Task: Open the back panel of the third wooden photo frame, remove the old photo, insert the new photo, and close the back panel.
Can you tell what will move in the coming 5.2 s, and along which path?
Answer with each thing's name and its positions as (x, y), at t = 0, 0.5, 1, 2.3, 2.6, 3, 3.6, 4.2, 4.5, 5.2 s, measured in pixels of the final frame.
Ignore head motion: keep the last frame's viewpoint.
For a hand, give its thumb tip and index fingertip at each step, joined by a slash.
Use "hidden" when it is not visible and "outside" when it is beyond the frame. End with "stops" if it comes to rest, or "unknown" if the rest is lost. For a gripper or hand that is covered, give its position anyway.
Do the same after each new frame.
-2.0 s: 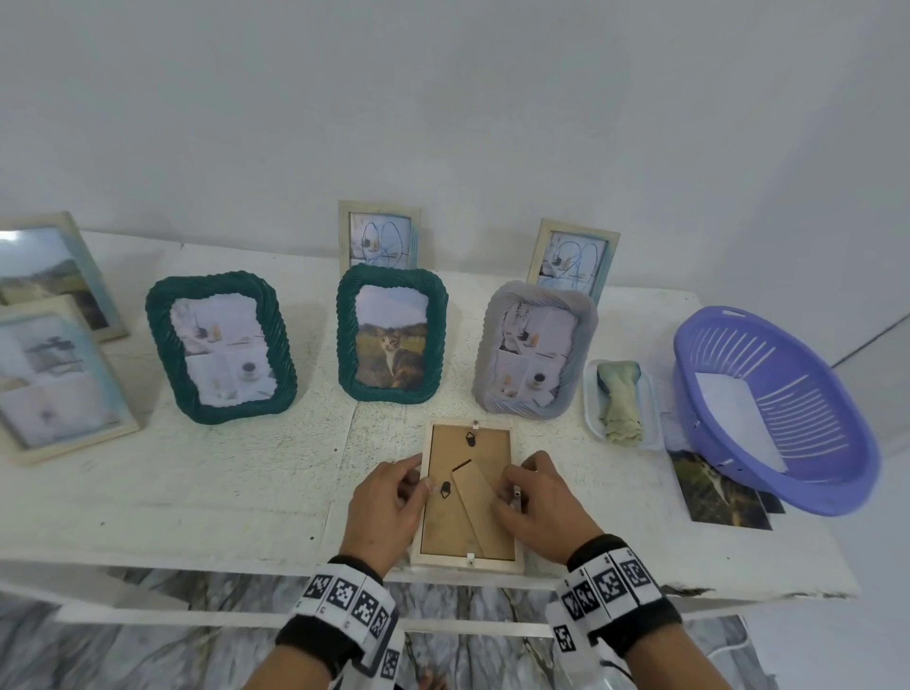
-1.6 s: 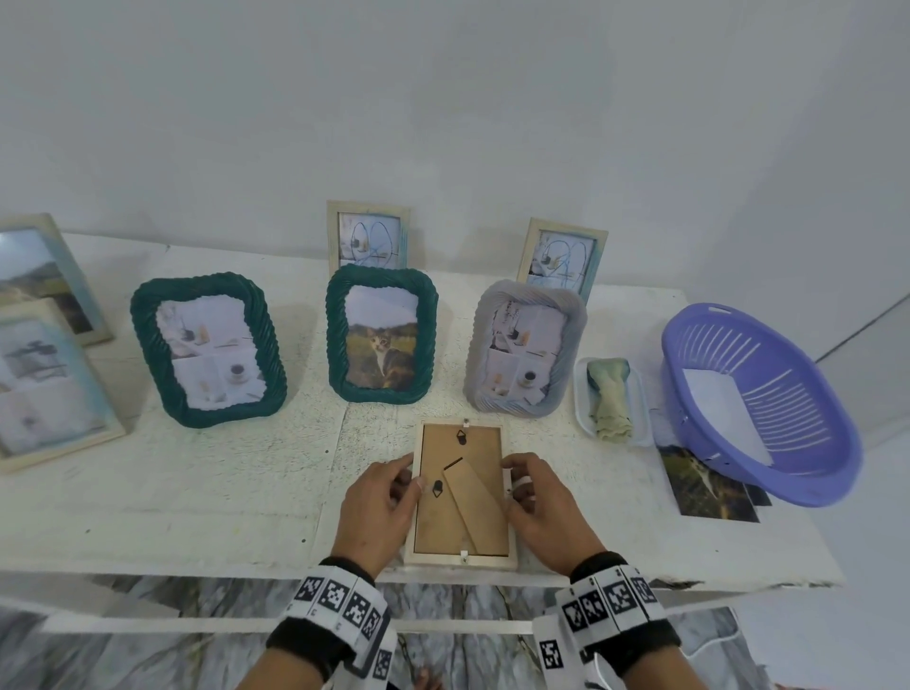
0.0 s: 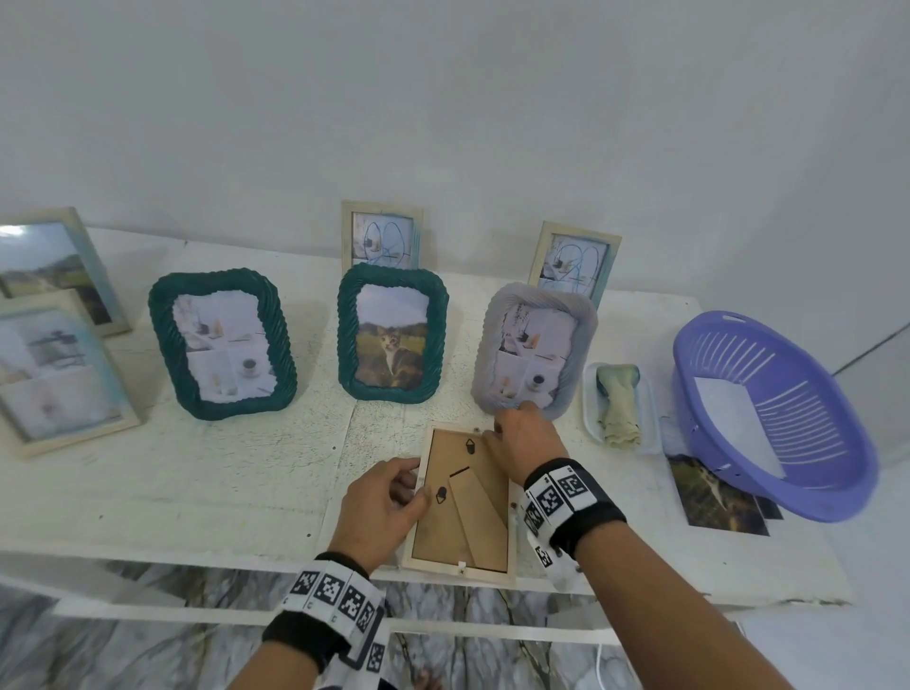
brown back panel with stand: (464, 501) (464, 501) (465, 498) (551, 492) (571, 512) (573, 524) stops
left hand: (427, 488)/(424, 461) (428, 489)/(423, 460) (427, 488)/(423, 460) (417, 481)/(417, 461) (419, 485)/(418, 466) (419, 489)/(420, 469) (420, 488)/(421, 471) (418, 487)/(421, 469) (428, 463)/(435, 449) (455, 481)/(472, 469)
right hand: (487, 427)/(502, 430) (492, 473)/(497, 463) (453, 577)/(467, 577) (555, 519)/(584, 500) (571, 544)/(601, 523) (437, 550)/(471, 454) (421, 559)/(461, 442) (441, 516)/(480, 428) (444, 530)/(485, 430) (487, 512)/(533, 445)

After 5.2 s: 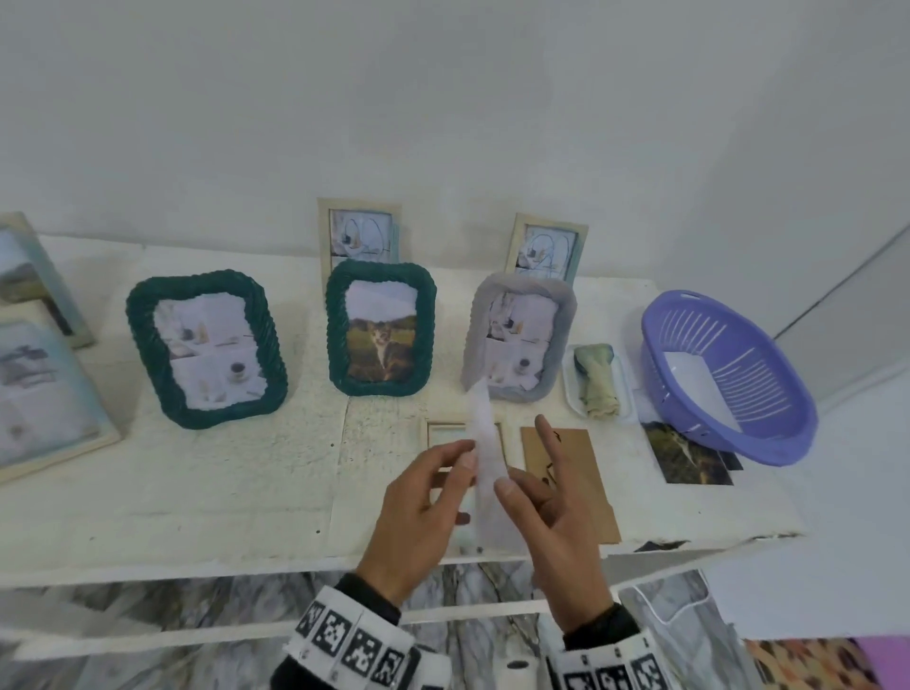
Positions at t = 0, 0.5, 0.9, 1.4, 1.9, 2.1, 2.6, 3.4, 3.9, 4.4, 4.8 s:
old still-life collage photo: (491, 467) (583, 457) (653, 437) (685, 449) (693, 459) stops
new furniture collage photo with white back: (701, 391) (701, 391) (701, 391) (701, 391) (701, 391) (701, 391) (689, 399) (773, 332) (596, 398) (493, 479) (467, 485)
purple plastic basket: (728, 377) (728, 377) (748, 374) (763, 378) (754, 383) (741, 384) stops
left hand: (469, 460)/(481, 448) (561, 444)/(578, 445) (635, 425)/(642, 427) (669, 423)/(654, 422) (675, 394)/(687, 400) (687, 394)/(678, 379) (687, 397)/(679, 378) (700, 359)/(683, 334) (559, 394)/(561, 381) (439, 464)/(429, 439) (416, 481)/(425, 453)
right hand: (502, 485)/(538, 420) (670, 466)/(667, 433) (755, 464)/(755, 440) (771, 464)/(758, 434) (794, 414)/(774, 399) (754, 358)/(737, 339) (682, 380)/(670, 349) (783, 291)/(760, 277) (637, 394)/(630, 381) (521, 471)/(514, 458) (500, 480)/(505, 451)

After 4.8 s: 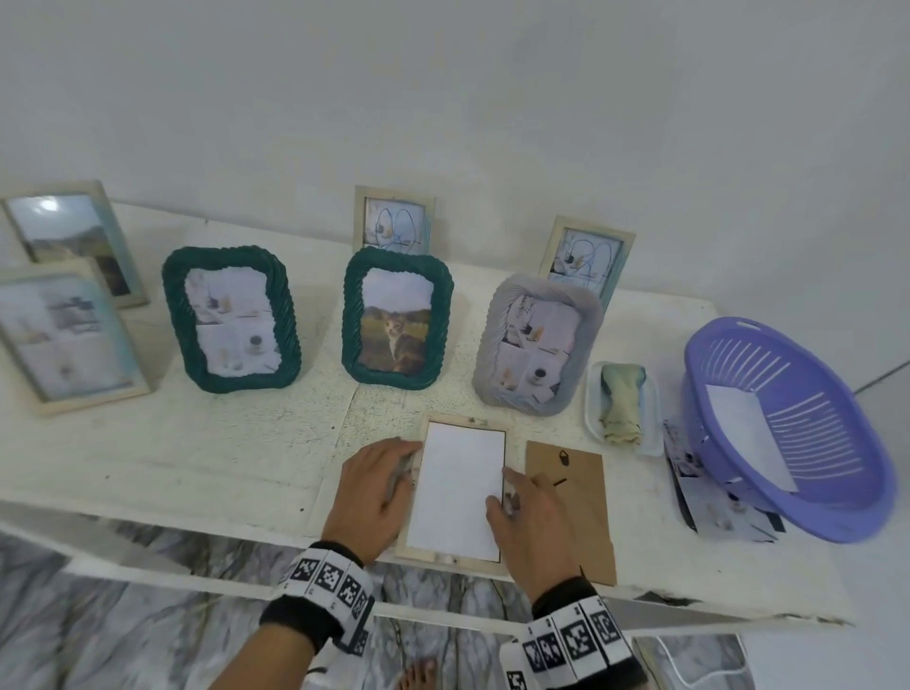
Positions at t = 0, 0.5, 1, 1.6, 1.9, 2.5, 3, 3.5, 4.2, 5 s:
brown back panel with stand: (570, 511) (565, 507) (580, 504) (465, 491) stops
left hand: (404, 477)/(420, 450) (409, 483)/(424, 453) (417, 491)/(425, 453) (421, 492)/(424, 450) (422, 492)/(421, 453) (423, 491)/(424, 451) (422, 489)/(423, 450) (424, 492)/(423, 469) (427, 489)/(434, 469) (429, 489)/(434, 466)
right hand: (491, 491)/(504, 462) (523, 495)/(535, 470) (572, 516)/(600, 499) (457, 494)/(491, 482) (471, 495)/(483, 489) (523, 505)/(505, 496) (509, 513)/(500, 501) (503, 494)/(512, 491) (500, 480)/(502, 447) (508, 463)/(481, 428)

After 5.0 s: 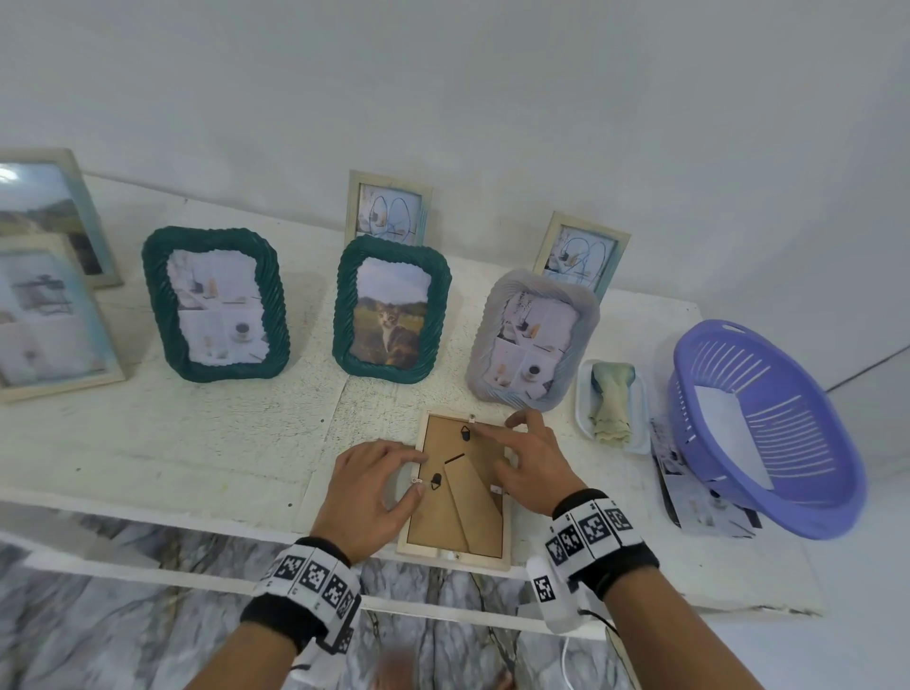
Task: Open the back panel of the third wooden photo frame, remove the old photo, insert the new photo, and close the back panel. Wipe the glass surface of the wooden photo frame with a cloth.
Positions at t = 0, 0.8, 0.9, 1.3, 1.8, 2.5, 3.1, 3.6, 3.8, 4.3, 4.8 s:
light wooden photo frame: (461, 488) (456, 485) (456, 486) (456, 485) (472, 478) (547, 488) (487, 467) (501, 471) (502, 478) (494, 480) (494, 478)
new furniture collage photo with white back: hidden hidden hidden hidden hidden (549, 485) (487, 464) (501, 469) (496, 475) stops
pale green cloth: (613, 403) (613, 403) (613, 403) (613, 403) (613, 403) (613, 403) (610, 382) (548, 414) (533, 422) (513, 427) (528, 432)
left hand: (423, 485)/(427, 461) (422, 484)/(425, 460) (422, 484)/(427, 459) (420, 482)/(418, 447) (413, 442)/(429, 424) (502, 448)/(503, 421) (437, 429)/(441, 395) (458, 429)/(456, 387) (464, 435)/(462, 391) (453, 434)/(449, 387) (457, 432)/(450, 382)
right hand: (501, 459)/(474, 423) (439, 552)/(465, 461) (444, 538)/(465, 459) (464, 515)/(474, 458) (490, 496)/(490, 458) (606, 488)/(588, 469) (613, 405)/(617, 386) (551, 444)/(547, 410) (517, 438)/(516, 421) (505, 437)/(506, 416) (526, 442)/(526, 431)

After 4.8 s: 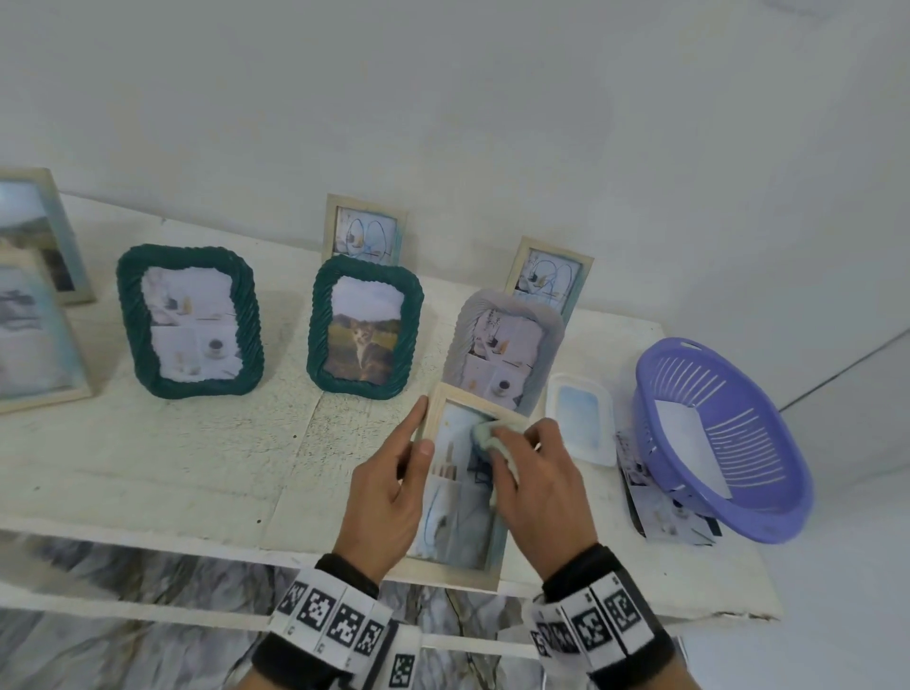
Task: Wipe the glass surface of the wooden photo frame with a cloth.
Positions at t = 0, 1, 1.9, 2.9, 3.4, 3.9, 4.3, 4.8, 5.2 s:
light wooden photo frame: (461, 487) (457, 464) (451, 461) (426, 440) (435, 438) (448, 446) (445, 444) (450, 452) (462, 450)
new furniture collage photo with white back: (459, 485) (457, 460) (451, 457) (426, 439) (435, 438) (448, 446) (443, 445) (450, 451) (462, 449)
pale green cloth: (495, 442) (449, 492) (433, 503) (450, 486) (468, 415) (472, 412) (456, 444) (505, 451) (597, 388)
left hand: (425, 443)/(419, 394) (415, 420)/(405, 377) (402, 413)/(401, 375) (378, 401)/(377, 361) (389, 394)/(382, 352) (397, 403)/(394, 361) (397, 404)/(391, 362) (399, 410)/(393, 370) (408, 412)/(405, 373)
right hand: (493, 452)/(493, 441) (462, 520)/(450, 501) (448, 531)/(435, 519) (476, 525)/(463, 515) (483, 447)/(478, 437) (484, 429)/(479, 420) (469, 464)/(460, 450) (506, 461)/(487, 439) (598, 405)/(600, 382)

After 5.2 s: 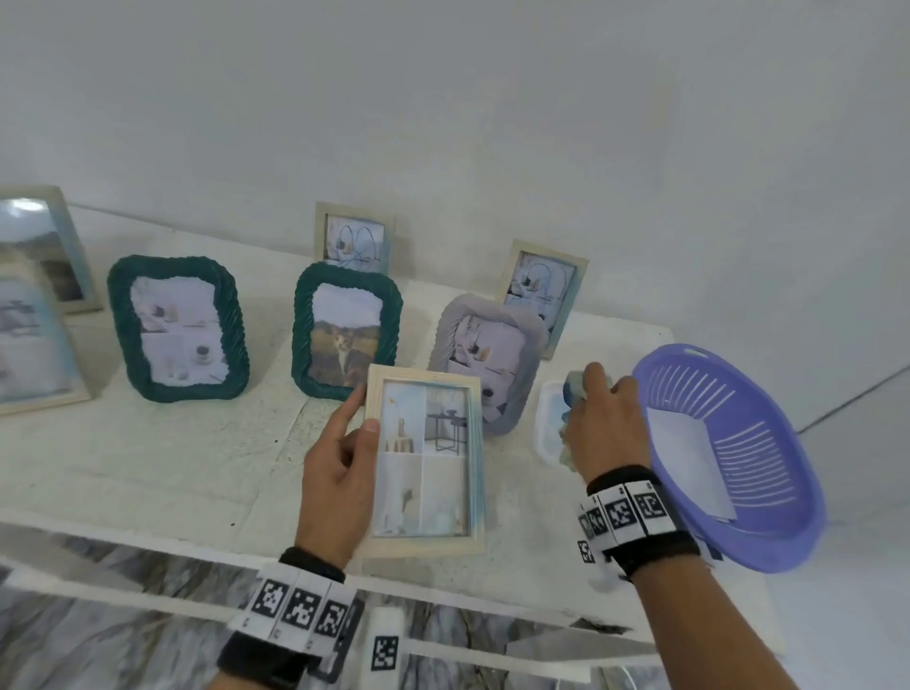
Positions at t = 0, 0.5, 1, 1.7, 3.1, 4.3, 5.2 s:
light wooden photo frame: (424, 461) (425, 460) (443, 485) (416, 491) (367, 382) (194, 211) (197, 230)
new furniture collage photo with white back: (424, 460) (425, 457) (443, 482) hidden (367, 382) (194, 211) (198, 229)
pale green cloth: (574, 398) (572, 422) (572, 422) (572, 422) (572, 422) hidden hidden
left hand: (369, 421)/(368, 381) (366, 416)/(368, 377) (446, 466)/(400, 407) (433, 448)/(460, 444) (275, 269)/(361, 327) (181, 163)/(199, 199) (197, 117)/(211, 121)
right hand: (582, 415)/(585, 391) (528, 425)/(533, 410) (500, 465)/(473, 449) (437, 507)/(438, 462) (452, 347)/(438, 340) (193, 134)/(237, 172) (268, 107)/(296, 141)

